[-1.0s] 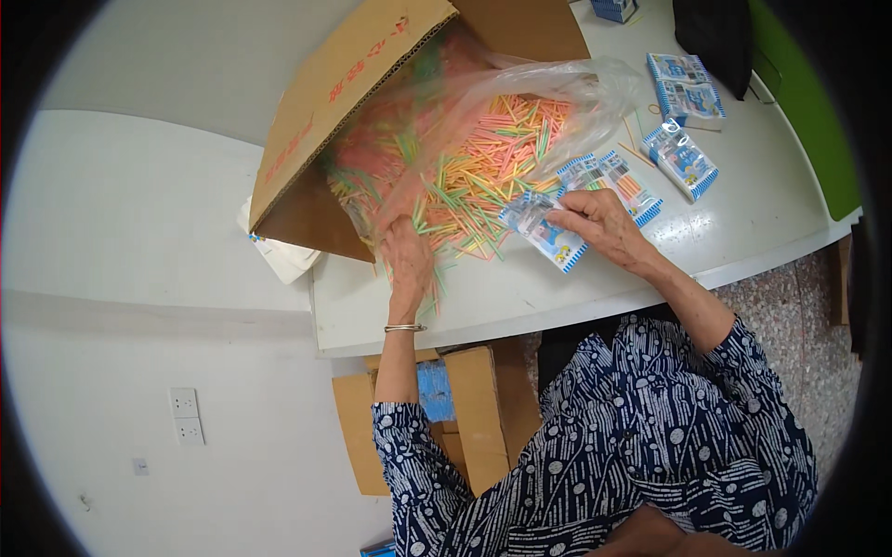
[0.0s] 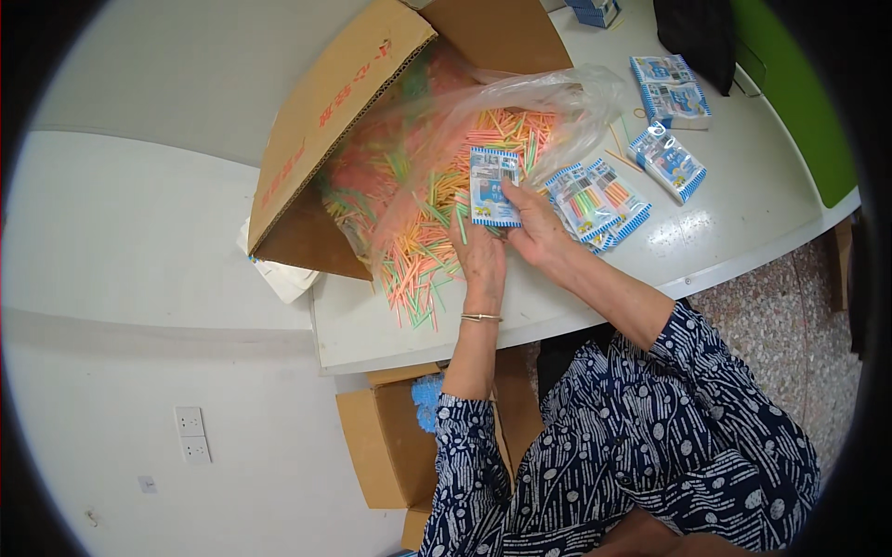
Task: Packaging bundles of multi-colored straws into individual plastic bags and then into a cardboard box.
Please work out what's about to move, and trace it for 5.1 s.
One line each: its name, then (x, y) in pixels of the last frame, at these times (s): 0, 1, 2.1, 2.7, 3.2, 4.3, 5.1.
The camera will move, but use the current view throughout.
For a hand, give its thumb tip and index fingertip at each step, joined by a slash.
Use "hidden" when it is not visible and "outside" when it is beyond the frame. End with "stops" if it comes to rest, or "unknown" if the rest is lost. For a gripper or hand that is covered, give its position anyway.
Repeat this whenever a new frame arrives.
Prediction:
blue and white plastic packet: (495, 187) (515, 216) (520, 226) (519, 233) (515, 238) (515, 215) (515, 212)
small bundle of multi-colored straws: (471, 226) (440, 191) (489, 214) (513, 237) (525, 243) (525, 224) (525, 222)
left hand: (471, 197)/(472, 186) (426, 167)/(447, 165) (464, 171)/(497, 162) (460, 163)/(493, 157) (473, 174)/(498, 173) (463, 183)/(482, 193) (463, 200)/(469, 202)
right hand: (505, 178)/(491, 177) (523, 210)/(521, 215) (526, 221)/(517, 217) (527, 226)/(519, 228) (522, 220)/(509, 220) (528, 195)/(511, 201) (530, 190)/(514, 198)

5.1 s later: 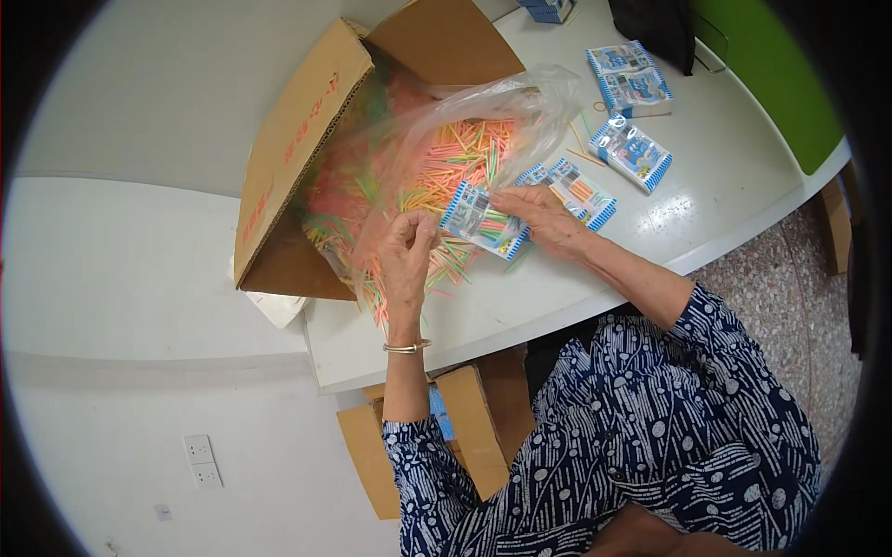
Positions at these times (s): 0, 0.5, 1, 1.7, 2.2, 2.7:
blue and white plastic packet: (485, 220) (484, 221) (478, 225) (527, 204) (565, 201) (574, 195)
small bundle of multi-colored straws: (496, 228) (492, 227) (486, 235) (533, 214) (569, 207) (578, 193)
left hand: (429, 216)/(437, 217) (442, 211)/(448, 198) (476, 219)/(475, 206) (516, 189)/(513, 177) (490, 191)/(477, 180) (497, 229)/(455, 209)
right hand: (494, 199)/(480, 208) (493, 200)/(476, 206) (486, 227)/(477, 225) (532, 213)/(531, 215) (574, 202)/(582, 188) (627, 149)/(639, 129)

